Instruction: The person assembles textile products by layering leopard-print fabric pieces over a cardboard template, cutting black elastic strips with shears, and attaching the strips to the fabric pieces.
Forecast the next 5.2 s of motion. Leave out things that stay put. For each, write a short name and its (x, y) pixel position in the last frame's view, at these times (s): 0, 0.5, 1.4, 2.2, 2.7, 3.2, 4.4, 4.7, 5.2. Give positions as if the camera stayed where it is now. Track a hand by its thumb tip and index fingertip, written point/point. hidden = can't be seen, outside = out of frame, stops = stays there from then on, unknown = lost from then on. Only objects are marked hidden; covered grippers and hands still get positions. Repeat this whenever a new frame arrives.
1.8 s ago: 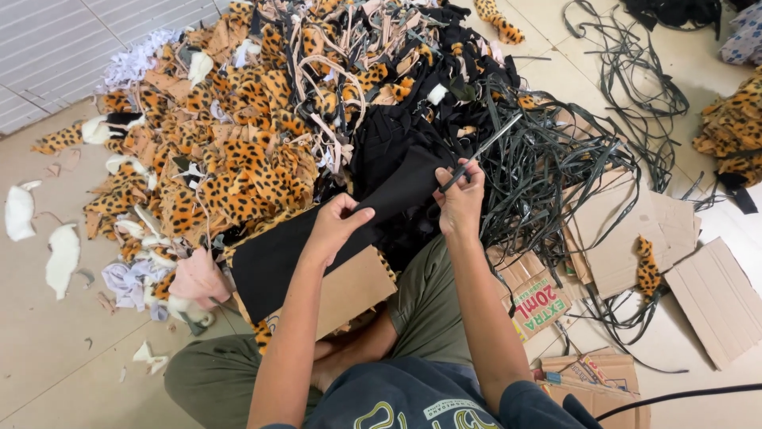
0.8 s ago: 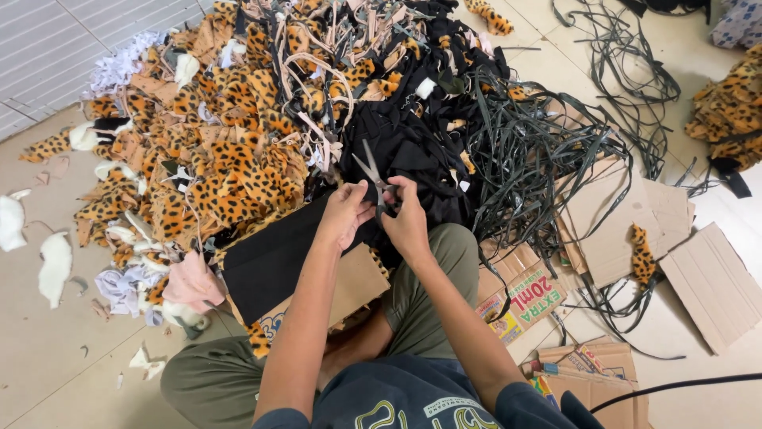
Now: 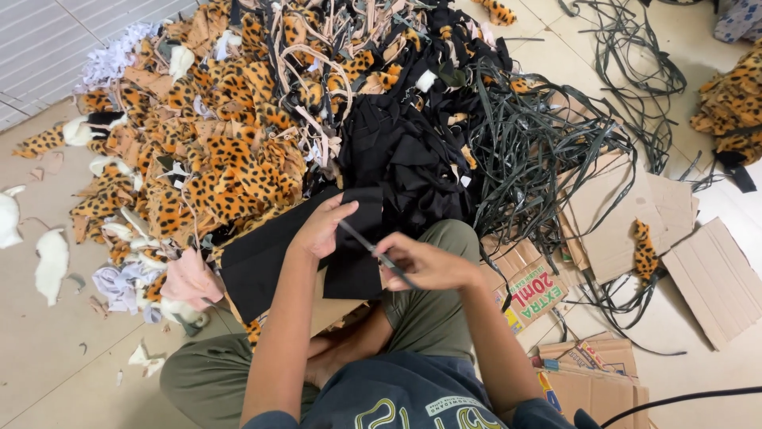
black-handled shears: (374, 250) (422, 237) (405, 241) (393, 236) (378, 239) (370, 239) (367, 228) (363, 223) (369, 217)
wide black fabric piece: (355, 248) (354, 252) (356, 261) (353, 263) (351, 262) (346, 266) (351, 266) stops
left hand: (354, 204)/(357, 193) (367, 223)/(357, 184) (373, 241)/(379, 216) (375, 233)/(374, 217) (373, 239)/(370, 227) (374, 236)/(372, 224) (371, 229)/(382, 215) (372, 227)/(382, 215) (374, 223)/(379, 215)
right hand: (389, 283)/(381, 255) (429, 257)/(425, 242) (421, 261)/(409, 247) (415, 256)/(399, 247) (393, 257)/(388, 255) (384, 256)/(380, 252) (379, 249)/(386, 247) (375, 245)/(385, 243) (381, 239)/(384, 233)

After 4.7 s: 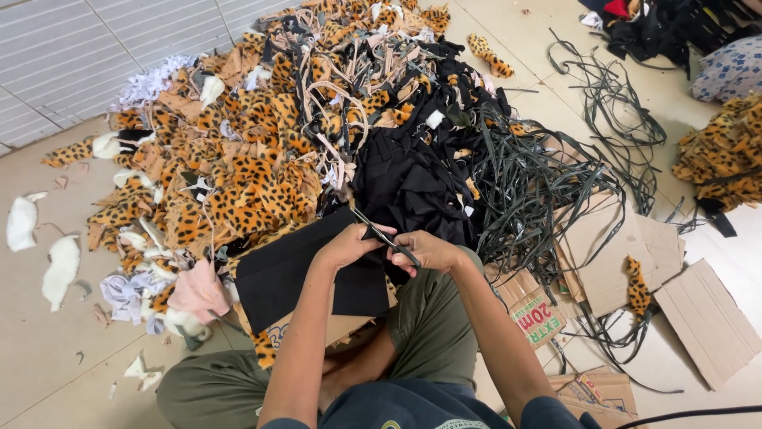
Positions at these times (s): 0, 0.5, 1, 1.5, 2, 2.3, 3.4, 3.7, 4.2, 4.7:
black-handled shears: (383, 237) (388, 233) (456, 263) (458, 266) stops
wide black fabric piece: (362, 282) (363, 285) (372, 282) (380, 280) (378, 278) (352, 285) (327, 305) (329, 310) (311, 322) (339, 309)
left hand: (384, 245)/(394, 234) (387, 241)/(392, 234) (390, 234)/(386, 212) (408, 230)/(408, 229) (394, 219)/(395, 218) (316, 307)/(310, 294) (265, 321)/(260, 323) (270, 329)/(264, 330) (244, 315)/(301, 281) (297, 317)/(299, 299)
right hand: (389, 261)/(397, 260) (393, 256)/(396, 251) (469, 281)/(465, 262) (464, 283)/(472, 269) (398, 241)/(402, 233) (399, 249)/(400, 246) (381, 270)/(384, 265) (388, 275)/(390, 270) (300, 308)/(297, 300) (385, 279)/(379, 262)

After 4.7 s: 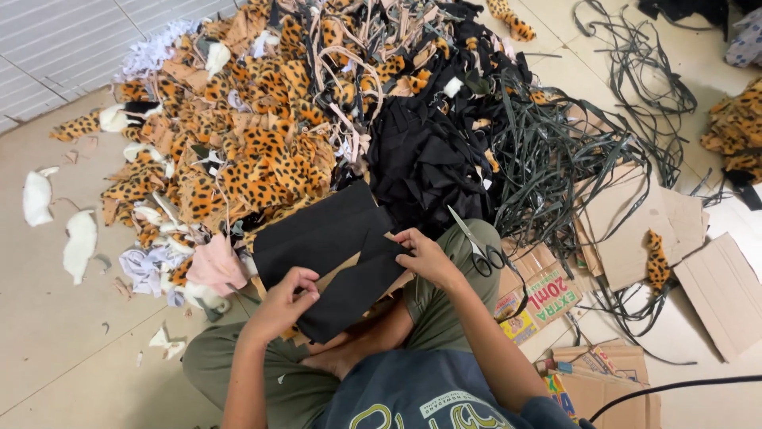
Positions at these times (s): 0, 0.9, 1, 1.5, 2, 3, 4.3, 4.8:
wide black fabric piece: (355, 290) (369, 286) (373, 281) (350, 288) (347, 294) (364, 295) stops
black elastic strip: hidden hidden hidden hidden hidden hidden (370, 146) (398, 155)
left hand: (314, 296)/(315, 280) (339, 315)/(333, 304) (337, 314)/(331, 310) (297, 312)/(288, 291) (279, 308)/(259, 306) (313, 263)/(295, 243) (370, 160)/(373, 159) (381, 154)/(385, 163)
right hand: (402, 259)/(395, 242) (401, 256)/(400, 256) (405, 253)/(404, 251) (402, 262)/(409, 262) (399, 240)/(408, 234) (318, 254)/(315, 226) (374, 129)/(367, 124) (397, 158)/(402, 146)

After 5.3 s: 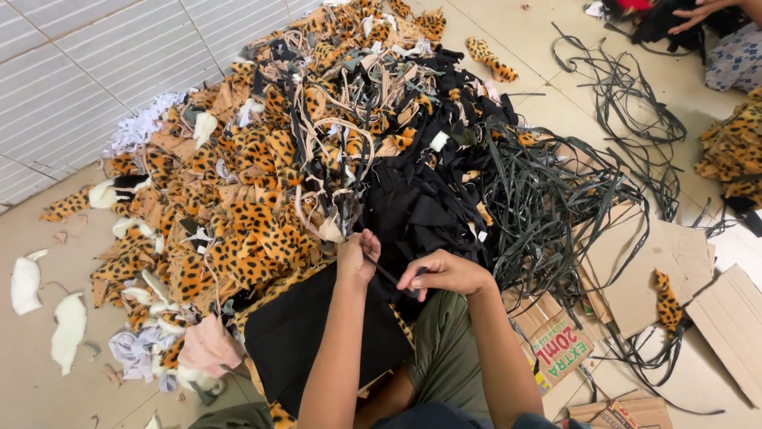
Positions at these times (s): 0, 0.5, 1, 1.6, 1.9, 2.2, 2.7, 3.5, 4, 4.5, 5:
black elastic strip: (386, 273) (387, 215) (400, 262) (352, 284) (328, 287) (322, 285) (314, 308) (301, 289) (296, 317) (285, 322) (287, 322)
left hand: (355, 232)/(361, 233) (399, 230)/(403, 215) (364, 221)/(374, 227) (380, 271)/(376, 229) (356, 251)/(364, 240) (328, 259)/(344, 261) (302, 279)/(321, 269) (311, 287)/(319, 265) (274, 311)/(287, 300) (247, 325)/(257, 315) (295, 318)/(272, 295)
right hand: (411, 284)/(403, 285) (385, 196)/(363, 208) (426, 267)/(421, 271) (368, 265)/(356, 246) (345, 250)/(337, 242) (363, 241)/(340, 224) (370, 222)/(355, 219) (338, 237)/(325, 236) (350, 264)/(343, 257) (349, 270)/(345, 258) (326, 287)/(315, 265)

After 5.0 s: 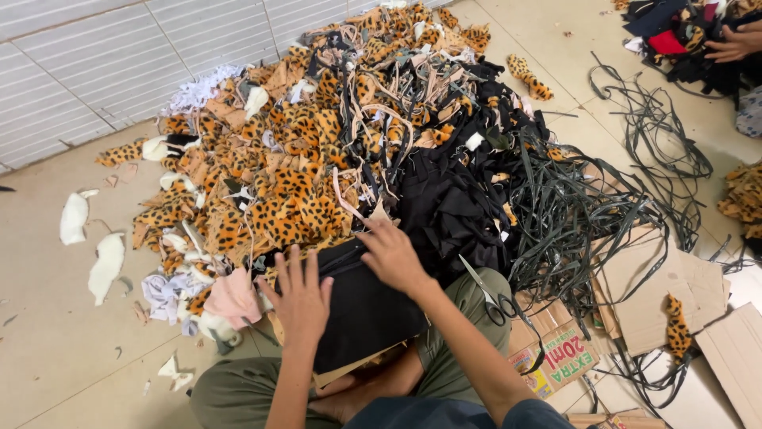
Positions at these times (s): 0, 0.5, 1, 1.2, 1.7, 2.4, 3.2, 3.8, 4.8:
black elastic strip: hidden hidden (388, 183) (400, 198) (434, 229) (480, 196) (438, 204) (433, 249) (403, 234)
left hand: (330, 276)/(313, 252) (334, 286)/(314, 260) (367, 218)/(362, 209) (390, 204)/(400, 205) (417, 219)/(406, 222) (418, 213)/(409, 210) (402, 195)/(405, 203) (408, 213)/(415, 223) (395, 235)/(398, 248)
right hand: (361, 254)/(355, 232) (355, 253)/(351, 231) (383, 190)/(388, 183) (408, 202)/(405, 204) (451, 241)/(456, 241) (513, 199)/(514, 202) (470, 194)/(479, 195) (474, 238)/(478, 238) (399, 210)/(387, 189)

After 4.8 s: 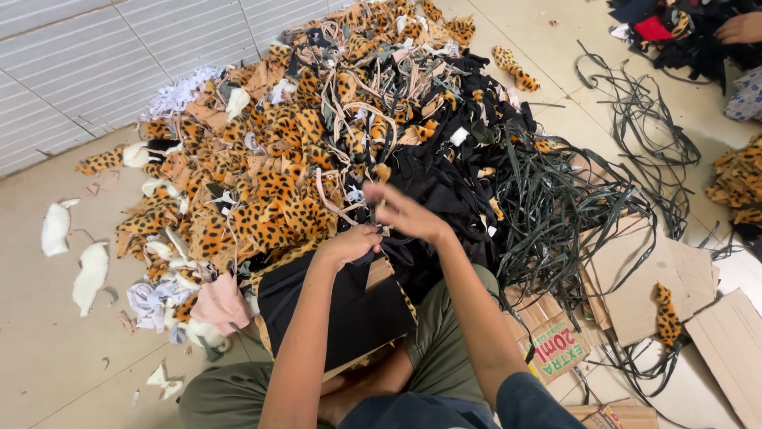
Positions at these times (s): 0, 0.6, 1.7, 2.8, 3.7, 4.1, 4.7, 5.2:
black elastic strip: (381, 236) (338, 263) (319, 281) (315, 296) stops
black elastic strip: hidden hidden hidden (375, 187) (393, 216) (415, 253) (427, 266) (429, 254)
left hand: (378, 236)/(381, 248) (325, 271)/(321, 259) (306, 304)/(307, 273) (363, 233)/(351, 220) (389, 205)/(399, 207) (391, 211)/(391, 213) (426, 223)/(427, 227) (420, 213)/(418, 224)
right hand: (376, 212)/(364, 190) (363, 264)/(350, 253) (348, 280)/(337, 258) (383, 176)/(379, 167) (395, 241)/(389, 236) (452, 282)/(456, 290) (439, 291)/(455, 305) (455, 261)/(457, 251)

